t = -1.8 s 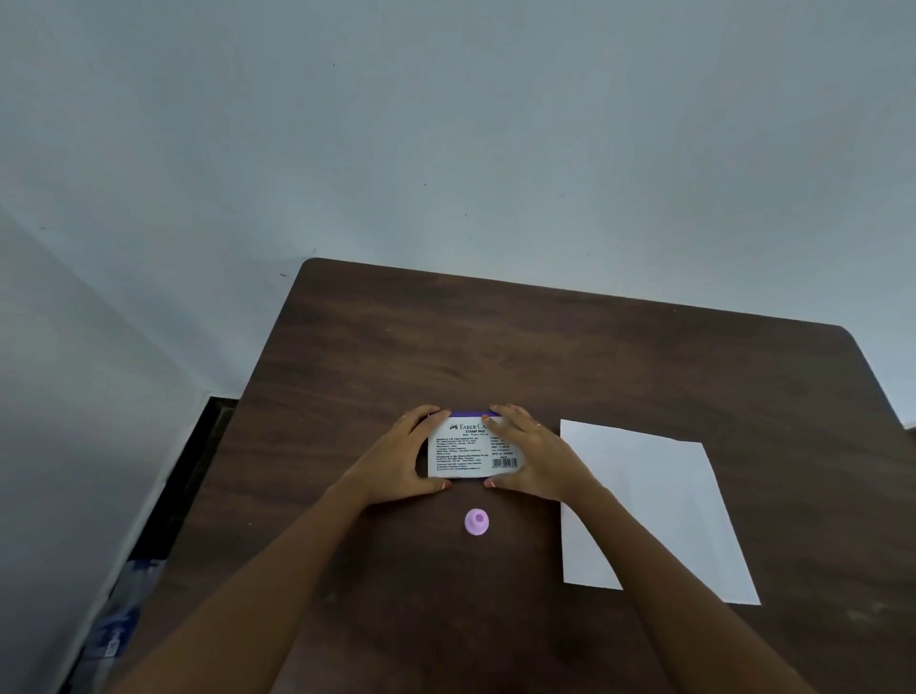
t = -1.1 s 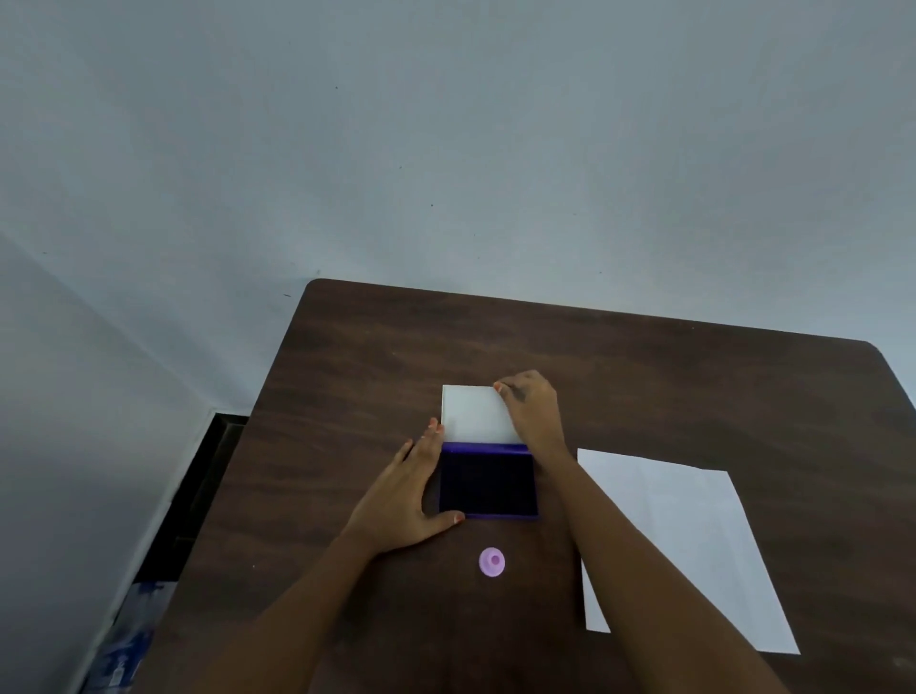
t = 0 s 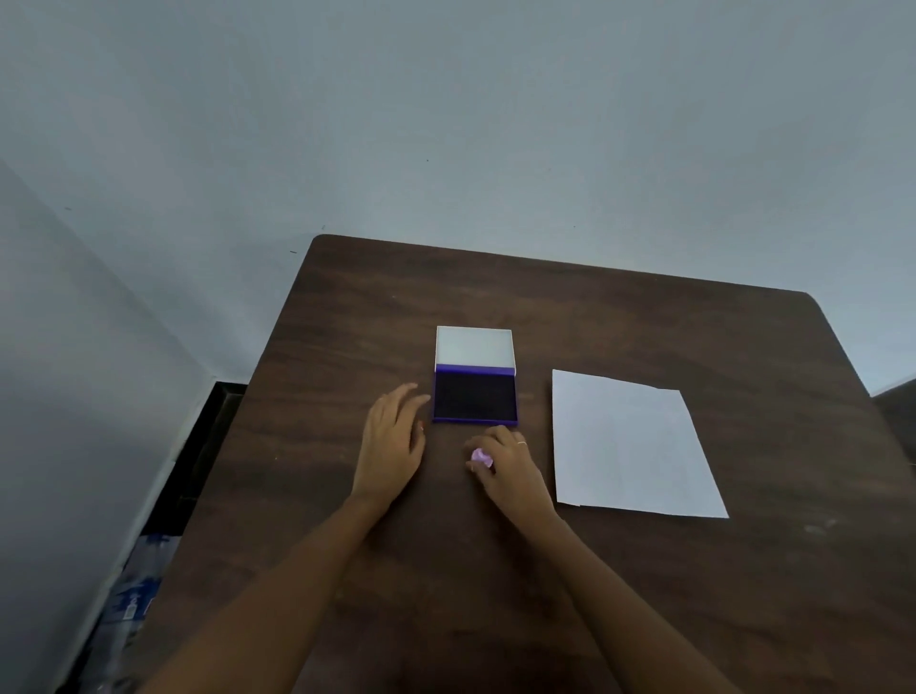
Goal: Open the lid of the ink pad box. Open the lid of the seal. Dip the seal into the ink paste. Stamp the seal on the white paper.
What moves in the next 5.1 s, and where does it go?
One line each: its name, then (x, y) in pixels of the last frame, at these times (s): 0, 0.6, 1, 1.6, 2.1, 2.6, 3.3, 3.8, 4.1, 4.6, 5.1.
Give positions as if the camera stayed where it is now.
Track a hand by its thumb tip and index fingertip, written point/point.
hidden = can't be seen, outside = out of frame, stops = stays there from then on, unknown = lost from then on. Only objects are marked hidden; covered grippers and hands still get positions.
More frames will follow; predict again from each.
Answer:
small pink seal stamp: (481, 458) (500, 432) (498, 430) (528, 410) (507, 398) (468, 377) (467, 386) (500, 373) (550, 364) (668, 385) (714, 391)
yellow smiley seal lid: hidden (488, 432) (485, 429) (473, 463) stops
left hand: (417, 427)/(422, 393) (499, 441)/(493, 415) (493, 434)/(487, 416) (481, 476)/(481, 443) (462, 431)/(457, 411) (462, 419)/(433, 361) (464, 421)/(433, 363) (456, 405)/(428, 358) (481, 389)/(466, 350) (629, 431)/(624, 395) (703, 478)/(682, 412)
right hand: (468, 458)/(468, 441) (506, 422)/(498, 425) (506, 427)/(497, 421) (525, 409)/(520, 403) (513, 391)/(509, 382) (469, 373)/(473, 355) (465, 391)/(467, 366) (507, 371)/(506, 367) (545, 369)/(537, 360) (676, 386)/(670, 378) (720, 386)/(720, 384)

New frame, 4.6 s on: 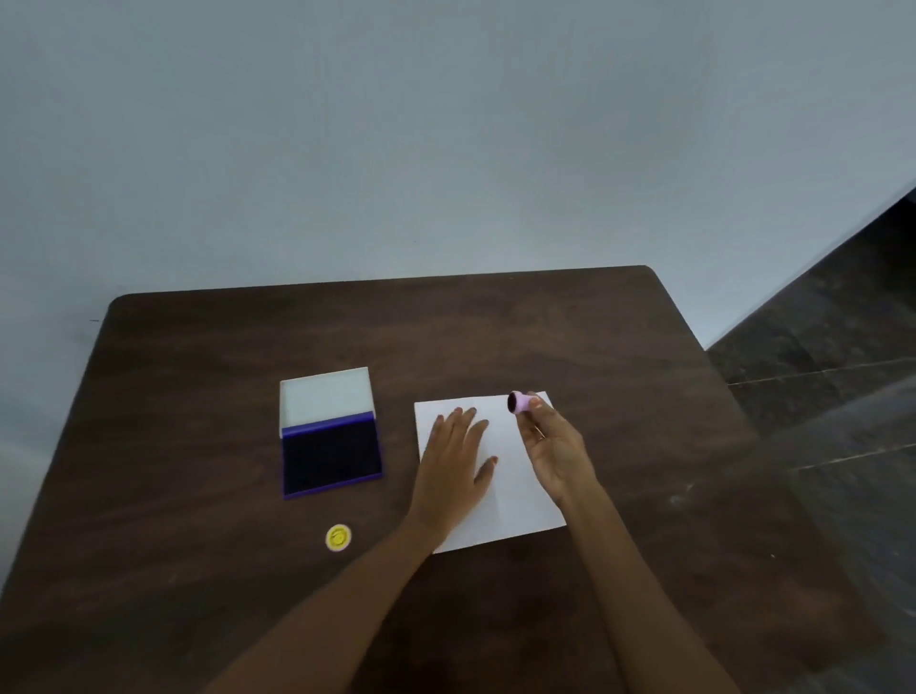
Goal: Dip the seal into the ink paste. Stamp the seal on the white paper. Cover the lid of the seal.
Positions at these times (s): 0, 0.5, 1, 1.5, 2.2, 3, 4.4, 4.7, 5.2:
small pink seal stamp: (520, 402) (570, 389) (551, 403) (549, 405) (545, 404) (590, 389) (607, 385) (582, 397) (408, 459)
left hand: (495, 454)/(486, 415) (573, 481)/(547, 416) (573, 480)/(544, 418) (573, 482)/(543, 421) (573, 484)/(542, 423) (570, 482)/(545, 417) (571, 477)/(554, 412) (488, 432)/(477, 395) (344, 526)/(345, 490)
right hand: (527, 402)/(519, 396) (574, 385)/(575, 381) (551, 396)/(551, 392) (547, 406)/(546, 400) (544, 406)/(544, 396) (595, 389)/(594, 387) (617, 387)/(615, 382) (587, 399)/(579, 395) (415, 457)/(409, 451)

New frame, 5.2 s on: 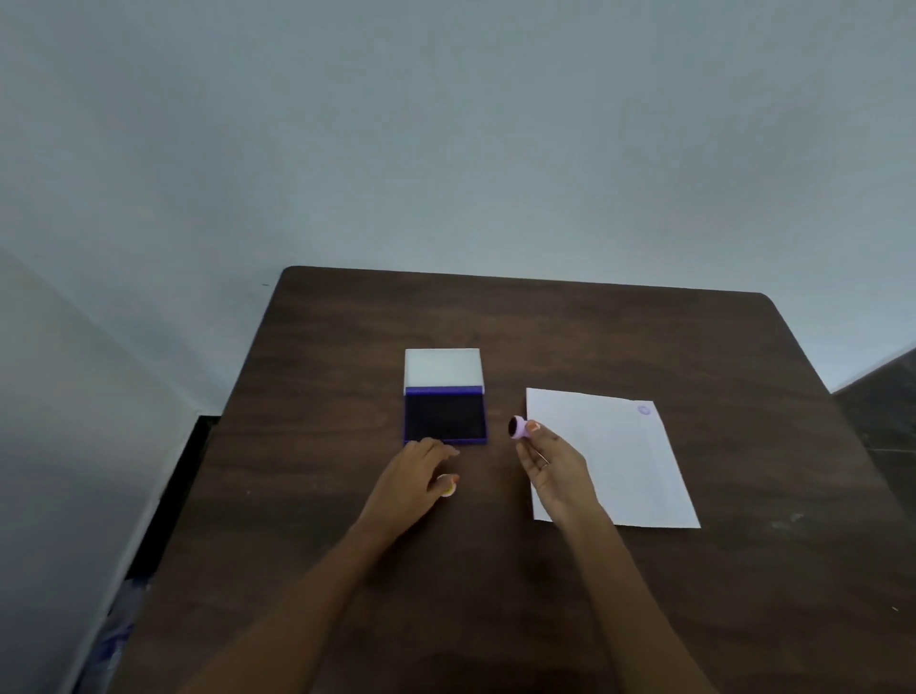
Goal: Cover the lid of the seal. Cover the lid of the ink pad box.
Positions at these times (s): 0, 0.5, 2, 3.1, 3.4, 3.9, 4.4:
purple ink pad box with white hinged lid: (444, 395) (444, 395) (444, 395) (447, 391) (447, 390) (448, 401) (446, 414)
small pink seal stamp: (518, 426) (484, 442) (450, 465) stops
yellow smiley seal lid: (448, 488) (444, 465) hidden hidden hidden hidden hidden
left hand: (457, 473)/(459, 444) (450, 465)/(447, 458) (403, 453)/(410, 447) (403, 367)/(402, 361) (405, 366)/(403, 361) (406, 382)/(405, 367) (407, 435)/(408, 420)
right hand: (527, 424)/(520, 419) (490, 442)/(485, 437) (444, 460)/(446, 455) (489, 360)/(486, 356) (489, 358)/(489, 349) (486, 376)/(489, 370) (488, 438)/(482, 427)

